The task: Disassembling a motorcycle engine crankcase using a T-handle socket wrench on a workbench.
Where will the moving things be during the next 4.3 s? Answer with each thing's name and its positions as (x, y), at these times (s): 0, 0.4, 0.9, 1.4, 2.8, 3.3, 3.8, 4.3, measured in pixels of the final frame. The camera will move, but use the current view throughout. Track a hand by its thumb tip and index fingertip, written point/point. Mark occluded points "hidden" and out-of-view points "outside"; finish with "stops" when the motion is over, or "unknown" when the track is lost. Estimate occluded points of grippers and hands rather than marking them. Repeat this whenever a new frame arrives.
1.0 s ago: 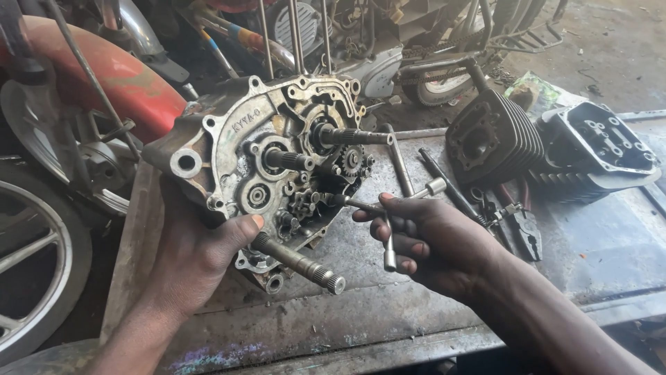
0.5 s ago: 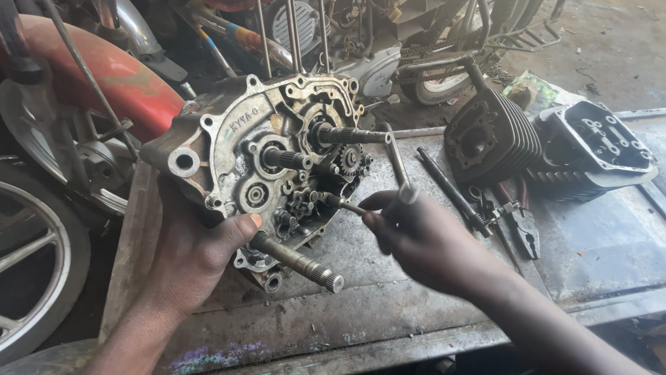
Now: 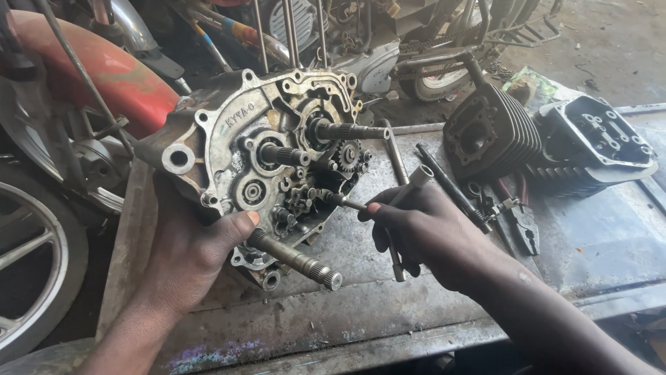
three-way metal socket wrench: (388, 214) (382, 214) (390, 214) (381, 211) (395, 211) (384, 225) (379, 228) (364, 237)
right hand: (365, 208)/(373, 245) (375, 207)/(354, 220) (366, 206)/(377, 244) (370, 205)/(368, 216) (379, 207)/(366, 215) (369, 219)/(373, 226) (363, 197)/(385, 224) (331, 205)/(320, 183)

